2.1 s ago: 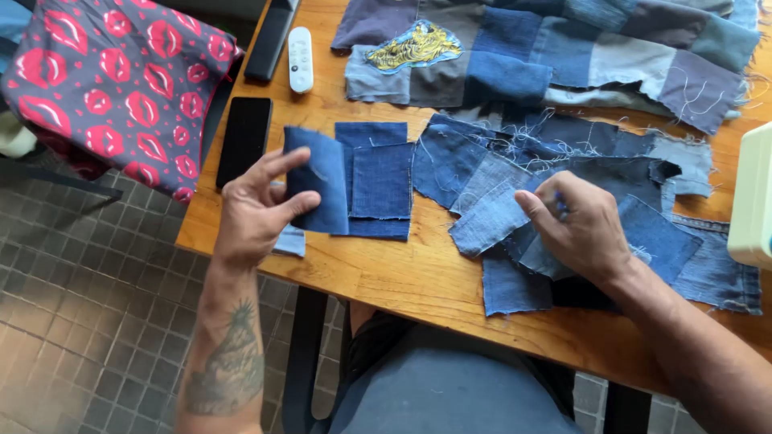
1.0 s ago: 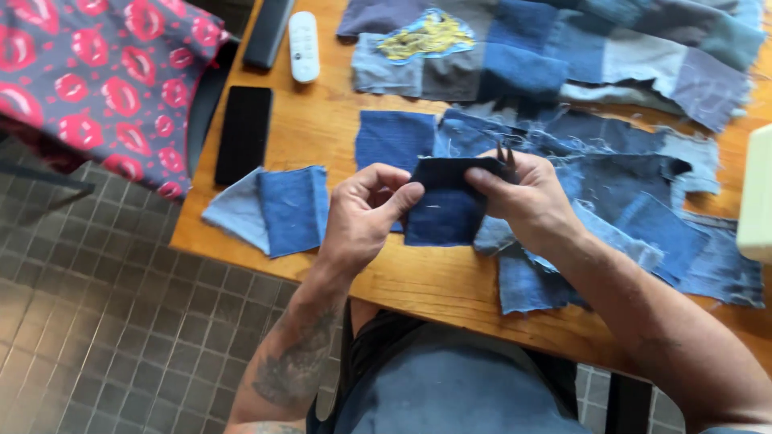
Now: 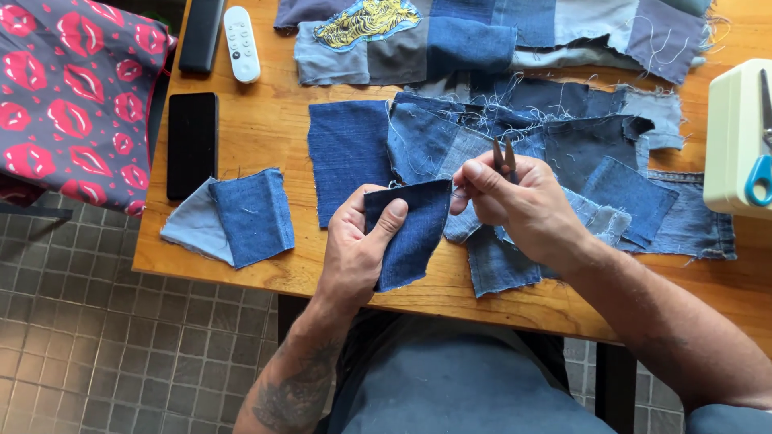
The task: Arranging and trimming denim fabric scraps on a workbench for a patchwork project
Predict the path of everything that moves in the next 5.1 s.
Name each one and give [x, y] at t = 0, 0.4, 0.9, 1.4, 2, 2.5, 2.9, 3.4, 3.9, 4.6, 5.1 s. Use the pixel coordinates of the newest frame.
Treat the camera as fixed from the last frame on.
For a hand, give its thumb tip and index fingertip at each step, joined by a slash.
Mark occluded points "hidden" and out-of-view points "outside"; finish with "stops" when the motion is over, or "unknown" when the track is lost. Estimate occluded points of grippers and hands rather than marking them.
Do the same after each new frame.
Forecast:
medium blue denim square: [253, 217] [253, 217] [253, 217] [238, 161] [233, 143] stops
dark blue denim square: [410, 231] [401, 242] [262, 223] [264, 196] [253, 183] stops
pale blue fabric square: [195, 223] [195, 223] [195, 223] [171, 228] [393, 178] [634, 96] [541, 217] [517, 211] [527, 219] [631, 117] hidden
small thread snips: [505, 162] [490, 184] [436, 221] [447, 197] [462, 163] [726, 39] [591, 165] [593, 201] [604, 200] [676, 224] [668, 257]
left hand: [404, 199]/[404, 204] [393, 213]/[390, 215] [245, 208]/[203, 188] [149, 236]/[139, 241] [339, 184]/[315, 185] [325, 196]/[283, 142] [527, 196]/[524, 152] [492, 166]/[503, 178] [488, 177]/[507, 171] [618, 113]/[670, 64] outside
right hand: [465, 164]/[458, 188] [441, 193]/[442, 194] [413, 220]/[409, 226] [293, 251]/[268, 230] [411, 171]/[417, 161] [676, 67]/[687, 51] [557, 187]/[542, 189] [548, 209]/[554, 196] [564, 221]/[567, 208] [645, 197]/[636, 195] [650, 232]/[633, 217]

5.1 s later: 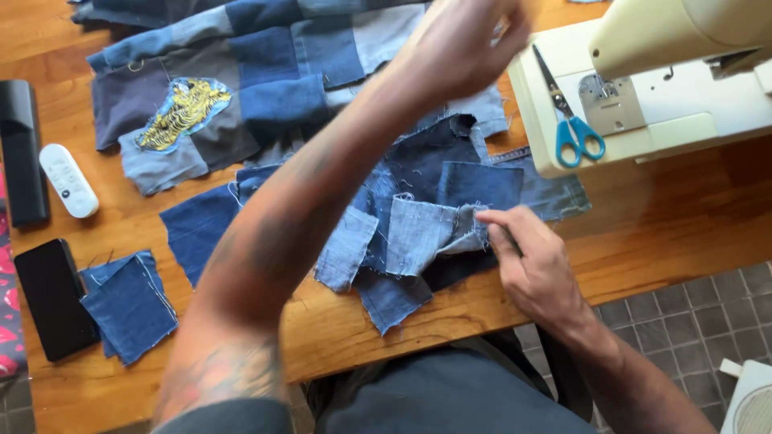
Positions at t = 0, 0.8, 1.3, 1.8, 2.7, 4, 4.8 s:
small narrow denim scrap: [345, 248] [345, 248] [348, 210] [418, 130] outside stops
frayed denim patchwork panel: [398, 205] [367, 194] [402, 177] [402, 177] [351, 189] [356, 206] [357, 198]
small thread snips: [511, 241] [470, 152] [504, 186] [499, 188] [461, 112] [424, 170] [364, 195]
left hand: [529, 28]/[515, 43] [286, 197]/[266, 157] [339, 251]/[334, 248] [518, 49]/[508, 28] [294, 170]/[272, 183] [376, 271]/[354, 253] [362, 225]/[356, 166]
right hand: [490, 223]/[472, 215] [432, 142]/[451, 110] [474, 174]/[469, 160] [479, 173]/[469, 159] [426, 111]/[438, 127] [369, 151]/[367, 144] [366, 200]/[353, 180]

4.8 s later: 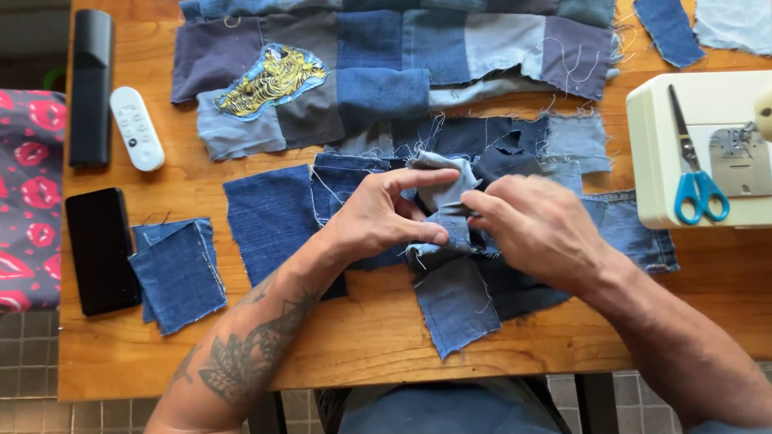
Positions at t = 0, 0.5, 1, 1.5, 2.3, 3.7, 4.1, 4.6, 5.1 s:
left hand: [445, 239]/[447, 175] [443, 242]/[449, 178] [439, 245]/[448, 174] [440, 246]/[449, 172] [439, 247]/[446, 170] [435, 251]/[443, 165] stops
right hand: [469, 218]/[460, 194] [473, 200]/[459, 194] [477, 198]/[462, 189] [475, 206]/[457, 197] [481, 205]/[461, 198] [486, 202]/[466, 197] stops

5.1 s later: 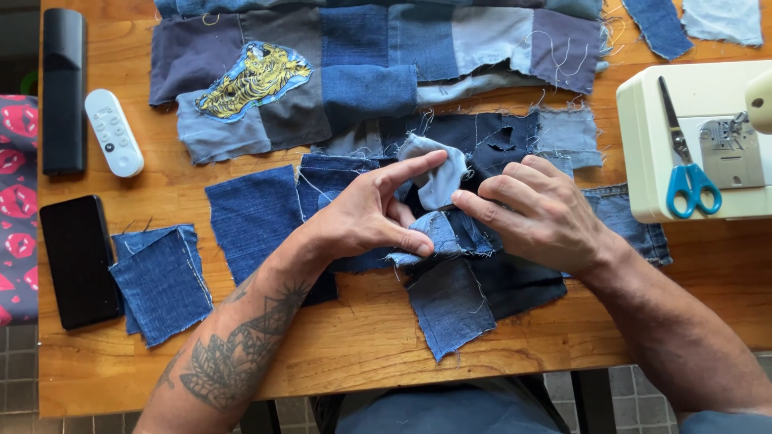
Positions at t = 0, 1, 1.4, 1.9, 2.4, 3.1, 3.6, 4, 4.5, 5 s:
frayed denim patchwork panel: [440, 217] [447, 232] [456, 240] [466, 246] [456, 253] [456, 255] [459, 251] [458, 252] [456, 248] [454, 245]
small thread snips: [454, 209] [515, 185] [520, 169] [530, 161] [560, 175] [533, 249] [544, 246] [568, 225] [585, 194] [583, 166]
left hand: [426, 255]/[431, 159] [440, 232]/[445, 213] [455, 257]/[460, 153] [451, 268]/[441, 142] [448, 218]/[444, 204] [430, 198]/[425, 193] [428, 200]/[426, 199] [425, 198]/[423, 196] [422, 196]/[420, 195] [413, 189]/[411, 188]
right hand: [480, 205]/[455, 198] [465, 206]/[458, 189] [458, 213]/[503, 204] [471, 206]/[517, 192] [475, 203]/[536, 210] [467, 217]/[518, 246] [476, 210]/[528, 243] [486, 203]/[546, 234] [492, 191]/[553, 214] [506, 177]/[553, 192]

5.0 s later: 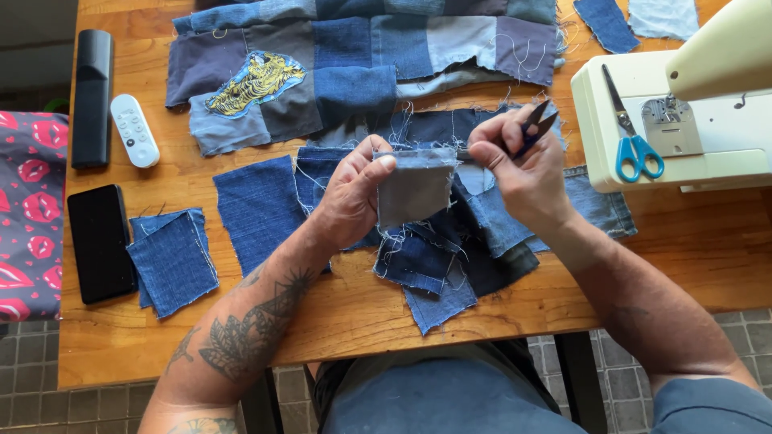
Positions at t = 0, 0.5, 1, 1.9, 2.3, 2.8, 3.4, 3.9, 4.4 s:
small thread snips: [531, 130] [529, 131] [524, 135] [524, 146] [513, 134] [530, 127] [507, 134] [473, 162] [506, 148]
left hand: [390, 158]/[390, 159] [389, 159]/[391, 159] [388, 158]/[388, 160] [392, 154]/[396, 159] [387, 151]/[391, 154] [391, 152]/[394, 156] [377, 135]/[371, 129] [428, 196]/[416, 163] [398, 155]/[399, 148]
right hand: [469, 145]/[509, 155] [464, 148]/[509, 153] [462, 150]/[505, 154] [460, 149]/[503, 163] [454, 157]/[495, 153] [467, 138]/[507, 144] [449, 166]/[489, 156] [421, 199]/[464, 183] [447, 180]/[490, 169]

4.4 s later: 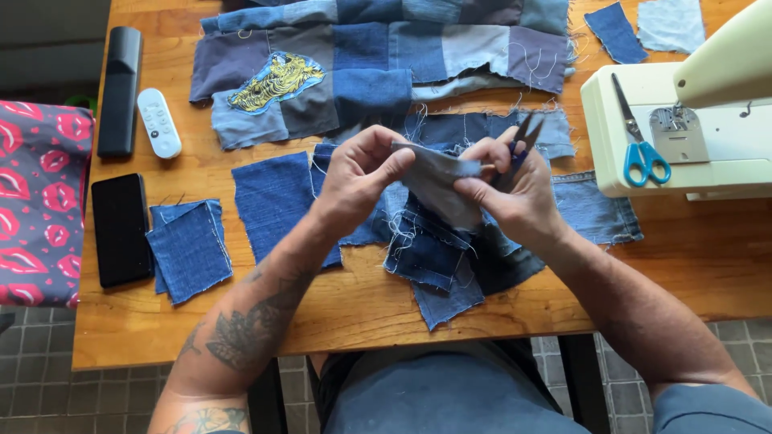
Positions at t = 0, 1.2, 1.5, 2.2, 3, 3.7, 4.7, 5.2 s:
small thread snips: [519, 149] [486, 257] [501, 190] [501, 189] [472, 199] [483, 182] [483, 183] [494, 179]
left hand: [414, 153]/[415, 147] [424, 176]/[415, 138] [437, 191]/[430, 145] [436, 189]/[428, 136] [435, 190]/[438, 143] [439, 191]/[435, 136] [436, 188]/[432, 133] [436, 186]/[429, 130]
right hand: [460, 178]/[503, 170] [456, 205]/[484, 226] [442, 182]/[484, 194] [479, 158]/[495, 176] [440, 185]/[460, 196] [444, 181]/[471, 189] [449, 180]/[472, 189] [467, 171]/[483, 186]

